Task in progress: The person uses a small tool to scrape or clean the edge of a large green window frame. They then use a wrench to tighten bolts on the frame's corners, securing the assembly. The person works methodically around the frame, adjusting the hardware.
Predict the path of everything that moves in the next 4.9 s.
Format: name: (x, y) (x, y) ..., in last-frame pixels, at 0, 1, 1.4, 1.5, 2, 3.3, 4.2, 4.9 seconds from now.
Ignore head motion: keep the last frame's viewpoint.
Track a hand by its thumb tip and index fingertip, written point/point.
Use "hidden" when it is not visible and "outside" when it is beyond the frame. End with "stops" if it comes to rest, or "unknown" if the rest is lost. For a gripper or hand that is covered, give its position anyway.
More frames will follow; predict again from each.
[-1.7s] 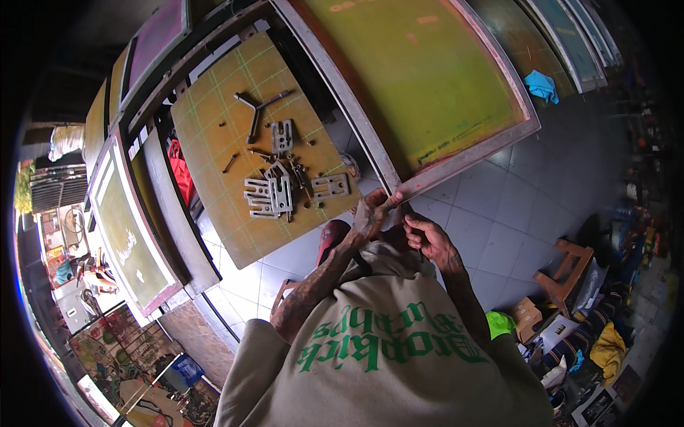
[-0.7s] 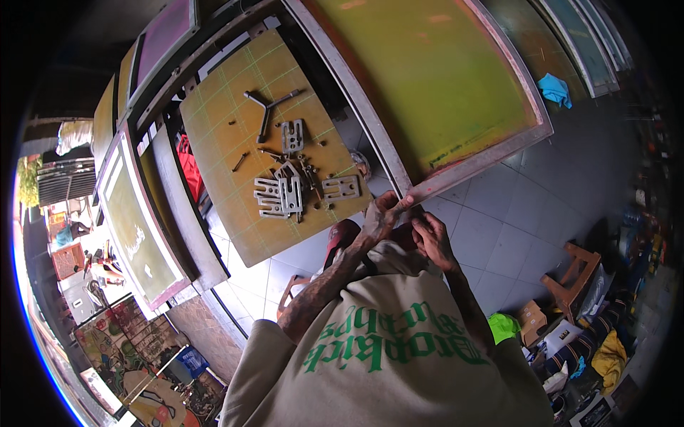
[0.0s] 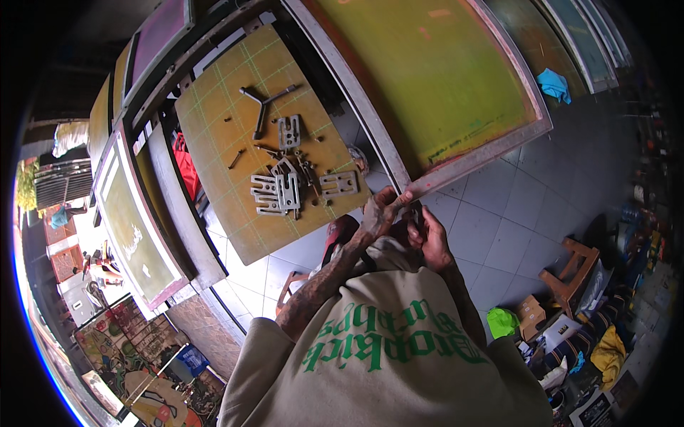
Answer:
right hand: (423, 210)/(411, 218) (425, 215)/(425, 226) (423, 213)/(425, 226) (423, 213)/(425, 225) (416, 214)/(418, 215) stops

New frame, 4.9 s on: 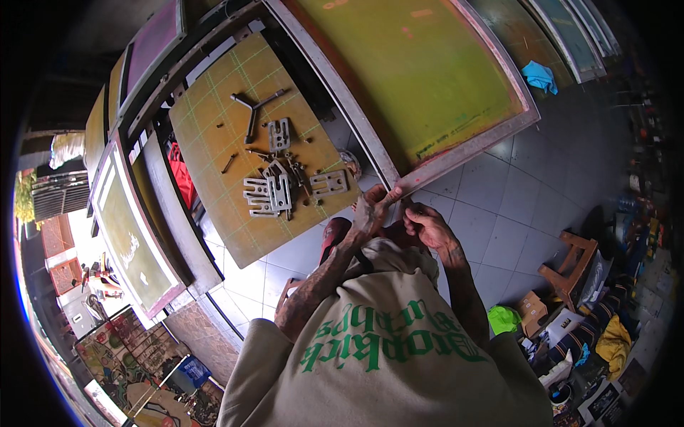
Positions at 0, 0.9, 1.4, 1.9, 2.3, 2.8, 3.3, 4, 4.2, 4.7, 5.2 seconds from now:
small metal spanner: (410, 209) (411, 212) (407, 210) (408, 212) (410, 207) (410, 211) (414, 225) (234, 212) (241, 219) stops
Y-shaped socket wrench: (255, 108) (255, 108) (255, 108) (255, 108) (255, 108) (255, 108) (255, 108) (255, 108) (255, 108) (260, 112) (268, 63)
left hand: (399, 190)/(400, 196) (399, 189)/(399, 192) (397, 190)/(398, 196) (397, 191)/(398, 194) (404, 207)/(403, 210) (403, 204)/(407, 209) (407, 207)/(409, 211) (411, 202)/(411, 206) (412, 203)/(412, 206) (403, 203)/(406, 202) (401, 206)/(409, 198)
right hand: (410, 208)/(408, 213) (404, 212)/(410, 211) (412, 206)/(407, 214) (406, 210)/(411, 211) (408, 211)/(408, 215) (407, 213)/(416, 210) (411, 221)/(415, 226) (238, 211)/(226, 201) (245, 170)/(233, 162) (255, 108)/(264, 100) (265, 53)/(266, 62)

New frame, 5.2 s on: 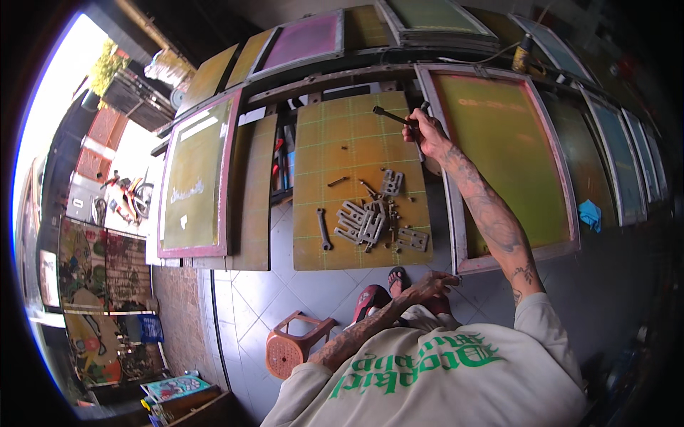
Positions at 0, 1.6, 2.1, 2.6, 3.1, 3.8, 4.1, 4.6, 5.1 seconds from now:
Y-shaped socket wrench: (409, 123) (469, 311) (454, 310) (453, 302) (449, 298) (451, 300) stops
left hand: (451, 284)/(457, 281) (460, 291)/(461, 297) (449, 288)/(451, 290) (455, 283)/(454, 285) (456, 283)/(455, 283) (457, 286)/(453, 287) (456, 285)/(450, 277) (456, 287)/(442, 270) (458, 290)/(441, 270)
right hand: (410, 114)/(406, 121) (468, 318)/(463, 307) (449, 321)/(453, 304) (454, 313)/(451, 300) (439, 309)/(446, 301) (448, 303)/(445, 304) (453, 301)/(445, 303) (453, 300)/(446, 299) (452, 299)/(444, 295)

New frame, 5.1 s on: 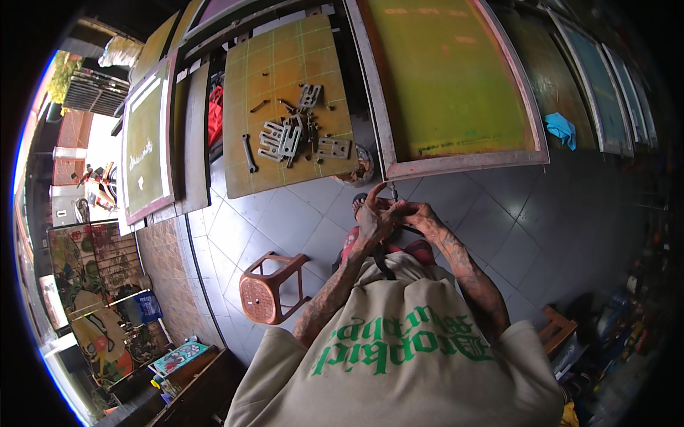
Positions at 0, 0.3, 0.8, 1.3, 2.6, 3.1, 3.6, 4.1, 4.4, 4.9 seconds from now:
left hand: (401, 204)/(382, 184) (398, 203)/(380, 185) (399, 203)/(380, 185) (402, 201)/(383, 183) (396, 191)/(400, 200) (398, 190)/(405, 196) (400, 192)/(402, 202) (398, 194)/(401, 203) (401, 193)/(400, 199) (400, 188)/(405, 196)
right hand: (396, 215)/(389, 212) (398, 218)/(386, 216) (399, 217)/(390, 214) (403, 215)/(393, 210) (401, 215)/(394, 213) (403, 207)/(391, 207) (402, 210)/(395, 210) (404, 213)/(397, 212) (402, 213)/(398, 213) (415, 200)/(401, 203)

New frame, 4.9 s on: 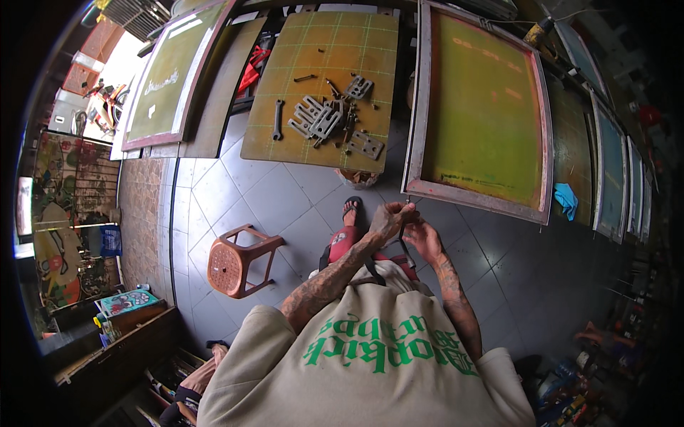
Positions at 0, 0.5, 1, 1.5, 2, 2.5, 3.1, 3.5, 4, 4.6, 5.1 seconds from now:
left hand: (414, 204)/(414, 213) (417, 224)/(398, 208) (385, 253)/(385, 240) (399, 256)/(401, 236) (410, 248)/(412, 229) (379, 249)/(391, 239) (409, 229)/(420, 237) (408, 228)/(416, 235) (400, 227)/(416, 230) (396, 225)/(406, 213) (402, 211)/(396, 209)
right hand: (420, 220)/(406, 218) (389, 237)/(380, 236) (401, 237)/(399, 244) (388, 257)/(392, 248) (417, 251)/(409, 254) (404, 252)/(407, 264) (409, 250)/(401, 247) (411, 247)/(392, 251) (405, 240)/(394, 238) (388, 248)/(392, 242) (399, 244)/(408, 238)

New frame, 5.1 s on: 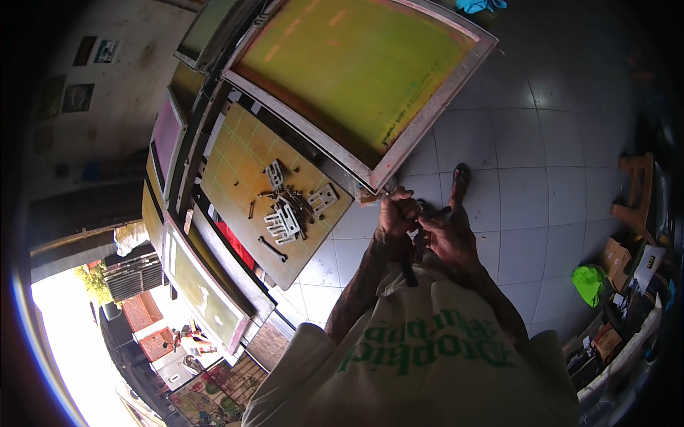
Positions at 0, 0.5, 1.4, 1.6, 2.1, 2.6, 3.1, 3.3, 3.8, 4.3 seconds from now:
Y-shaped socket wrench: (421, 219) (424, 218) (429, 220) (431, 221) (438, 217) (439, 215) (435, 218) (438, 213) (434, 219) (434, 218)
left hand: (406, 193)/(401, 198) (407, 181)/(399, 192) (423, 186)/(409, 193) (426, 187)/(413, 192) (429, 185)/(440, 187) (436, 188)/(427, 193) (433, 186)/(421, 194) (437, 186)/(425, 192) (432, 187)/(424, 191) (431, 186)/(421, 194)
right hand: (428, 222)/(434, 203) (442, 220)/(433, 222) (441, 213)/(423, 227) (442, 216)/(429, 224) (452, 213)/(440, 228) (439, 219)/(442, 212) (442, 209)/(432, 225) (437, 220)/(440, 216) (448, 214)/(438, 235) (436, 230)/(434, 227)

